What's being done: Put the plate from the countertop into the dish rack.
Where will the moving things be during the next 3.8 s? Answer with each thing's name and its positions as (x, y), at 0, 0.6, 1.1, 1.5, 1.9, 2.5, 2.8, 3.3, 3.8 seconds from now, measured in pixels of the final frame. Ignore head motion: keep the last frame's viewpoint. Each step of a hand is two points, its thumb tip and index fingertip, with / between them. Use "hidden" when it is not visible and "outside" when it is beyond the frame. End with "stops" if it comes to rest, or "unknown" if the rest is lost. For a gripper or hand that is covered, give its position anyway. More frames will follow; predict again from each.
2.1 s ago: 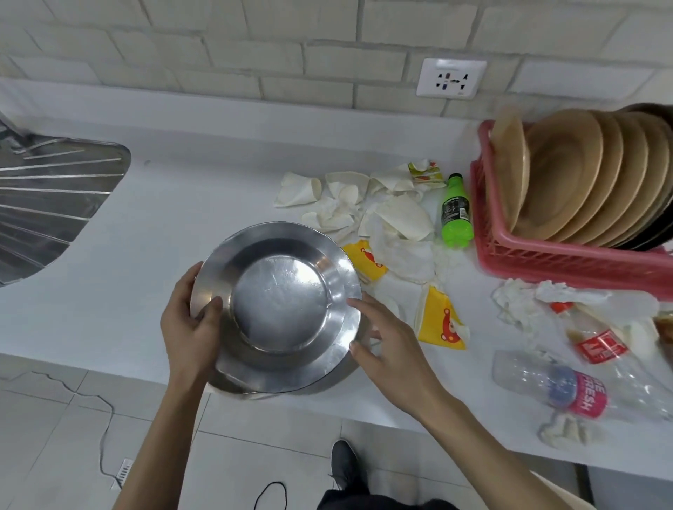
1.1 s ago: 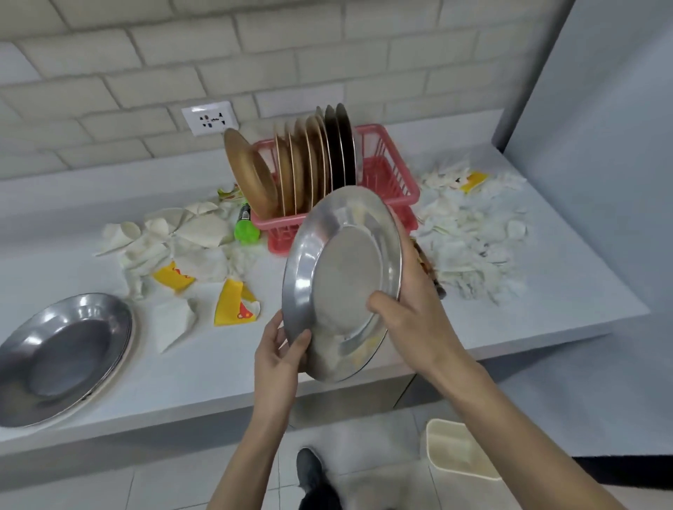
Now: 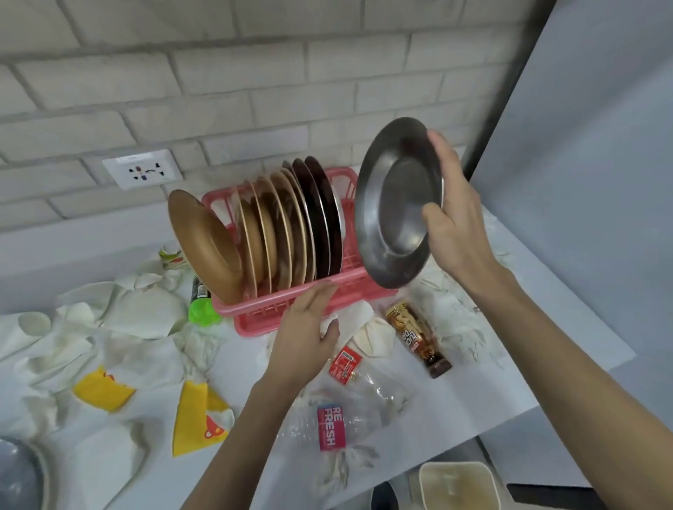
round steel plate: (400, 202) (364, 191) (350, 208) stops
round steel plate: (16, 476) (16, 476) (16, 476) (16, 476) (16, 476) (16, 476) (16, 476) (16, 476) outside
left hand: (334, 318)/(336, 282) (345, 318)/(343, 282) (347, 316)/(349, 290) (346, 318)/(350, 294) (346, 316)/(353, 297) (338, 298)/(345, 284) (297, 318)/(307, 309) (99, 487)/(110, 462) outside
right hand: (431, 212)/(432, 136) (386, 186)/(380, 131) (357, 189)/(354, 151) (342, 183)/(339, 151) (343, 190)/(347, 153) (355, 211)/(351, 176) (332, 258)/(320, 265) (141, 449)/(186, 443) outside

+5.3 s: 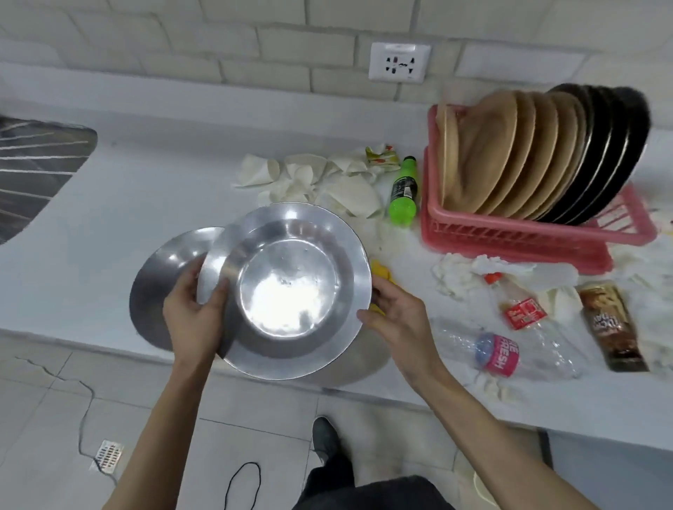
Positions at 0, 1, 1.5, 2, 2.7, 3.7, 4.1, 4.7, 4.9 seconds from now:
round steel plate: (285, 290) outside outside outside outside (641, 168) stops
left hand: (224, 279)/(214, 253) (596, 354)/(605, 318) (597, 277)/(613, 244) (575, 267)/(591, 236) (570, 264)/(586, 243) (577, 261)/(599, 253) (581, 296)/(606, 291) (435, 410)/(460, 408) (343, 402)/(361, 396)
right hand: (360, 317)/(354, 281) outside outside outside outside outside outside/(655, 301) (519, 434)/(526, 456) (430, 415)/(436, 435)

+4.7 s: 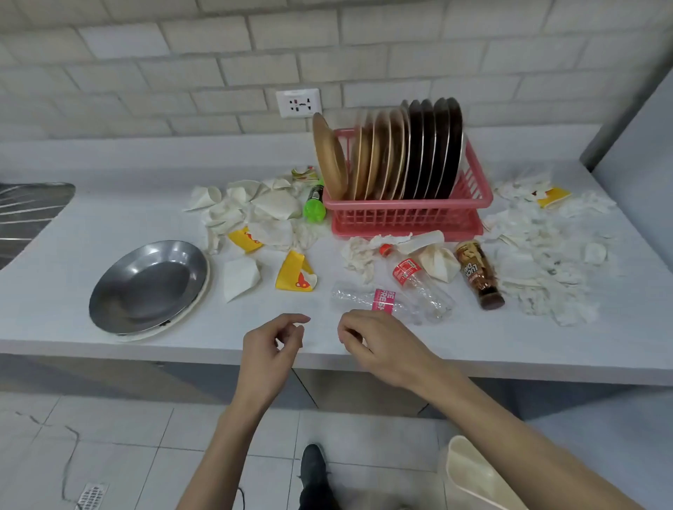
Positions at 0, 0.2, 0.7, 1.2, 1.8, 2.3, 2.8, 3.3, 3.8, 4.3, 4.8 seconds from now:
round steel plate: (148, 286) (148, 286) (148, 286) (167, 294) (144, 284) (219, 284) (386, 282) (534, 222) (532, 143) (477, 137) (461, 154)
left hand: (297, 330)/(312, 324) (235, 340)/(247, 333) (108, 317)/(99, 301) (112, 302)/(99, 292) (80, 288)/(62, 265) (153, 282)/(137, 254) (328, 300)/(315, 269) (440, 276)/(447, 255) (440, 226)/(449, 200) (424, 232)/(437, 208) (420, 235)/(434, 213)
right hand: (345, 330)/(353, 346) (286, 329)/(294, 345) (186, 316)/(183, 295) (180, 315)/(188, 278) (173, 304)/(182, 273) (263, 292)/(255, 260) (429, 287)/(469, 222) (630, 213)/(647, 132) (595, 113)/(610, 46) (506, 110)/(513, 64) (476, 132)/(478, 95)

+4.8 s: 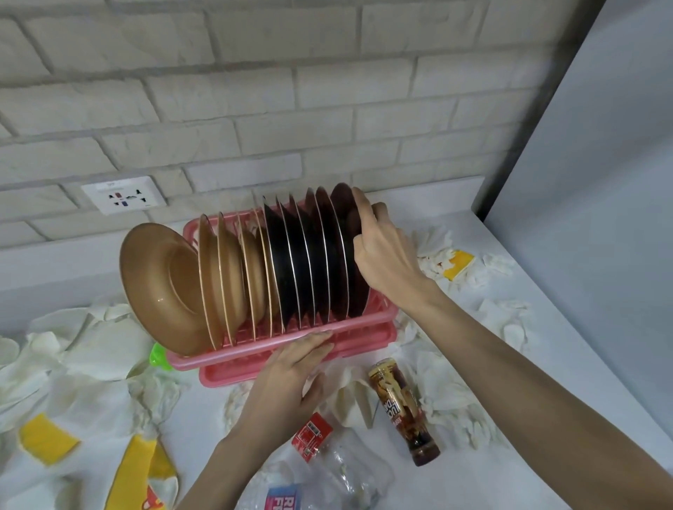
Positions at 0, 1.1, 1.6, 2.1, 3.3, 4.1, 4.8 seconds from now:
left hand: (321, 381)/(333, 346) (323, 374)/(334, 350) (251, 487)/(270, 463) outside outside outside outside
right hand: (364, 236)/(356, 189) (343, 231)/(350, 194) (326, 373)/(311, 372) outside outside outside outside

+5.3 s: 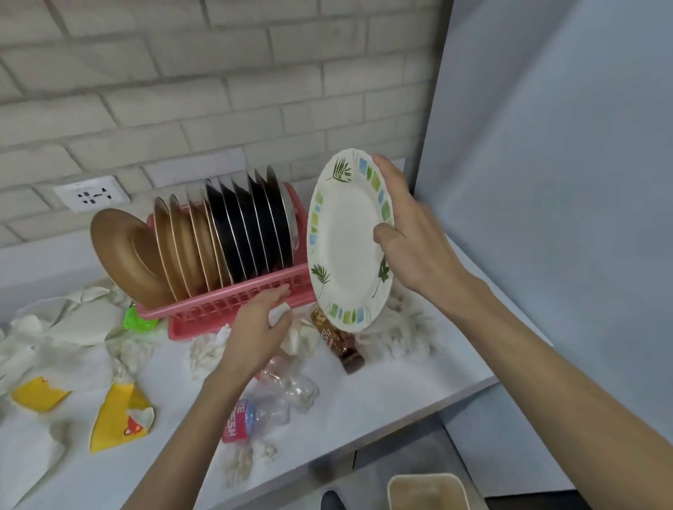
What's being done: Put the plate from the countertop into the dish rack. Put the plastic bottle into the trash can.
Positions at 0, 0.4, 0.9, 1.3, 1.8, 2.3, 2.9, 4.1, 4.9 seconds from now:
white plate with leaf pattern: (350, 240) (309, 184) (294, 202) stops
clear bottle with pink and blue label: (242, 420) (242, 420) (242, 420) (242, 420) (242, 420) (242, 420) (242, 420) (227, 416) (223, 418)
clear cola bottle with red label: (286, 381) (286, 381) (286, 381) (286, 381) (286, 381) (286, 381) (286, 381) (265, 368) (315, 446)
left hand: (288, 312)/(288, 285) (282, 300)/(285, 270) (278, 297)/(285, 274) (277, 296)/(285, 274) (278, 296)/(286, 276) (260, 297)/(270, 277) (248, 425)/(268, 412) (227, 432)/(232, 392) (216, 410)/(223, 391)
right hand: (386, 227)/(373, 150) (331, 172)/(318, 114) (300, 187)/(289, 147) (291, 176)/(286, 149) (289, 183)/(289, 158) (327, 207)/(332, 187) (337, 417)/(322, 421) (254, 375)/(267, 342) (308, 434)/(316, 412)

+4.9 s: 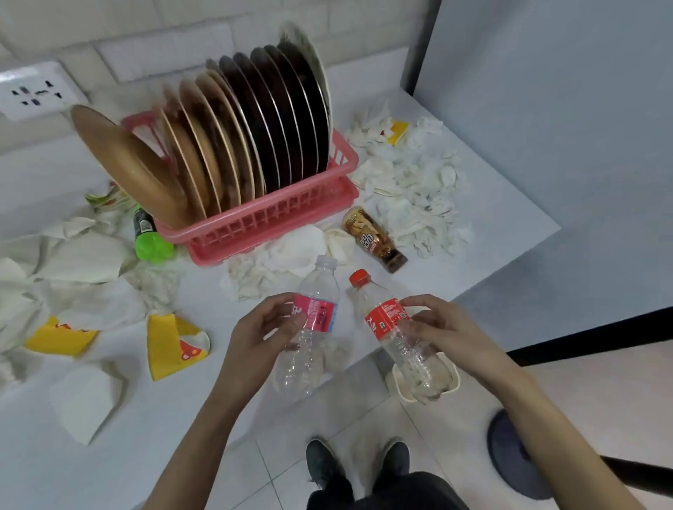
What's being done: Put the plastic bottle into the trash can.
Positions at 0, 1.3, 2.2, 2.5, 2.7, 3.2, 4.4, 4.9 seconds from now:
clear bottle with pink and blue label: (309, 324) (552, 395) (433, 381) (421, 387) (422, 388) (413, 380) stops
clear cola bottle with red label: (397, 335) (583, 428) (471, 396) (475, 382) (468, 387) (426, 382) (411, 377) (431, 369)
cream plastic trash can: (424, 379) (424, 379) (424, 379) (424, 379) (424, 379) (427, 379) (427, 379) (439, 368)
left hand: (304, 317)/(302, 300) (565, 405)/(537, 379) (434, 389)/(430, 380) (423, 393)/(418, 387) (423, 388)/(419, 383) (421, 361)/(424, 362) (418, 356)/(422, 358) (432, 348)/(435, 350)
right hand: (399, 324)/(396, 306) (592, 437)/(599, 404) (473, 397)/(472, 392) (479, 386)/(475, 378) (472, 388)/(472, 382) (425, 373)/(426, 373) (405, 376)/(408, 371) (452, 376)/(449, 375)

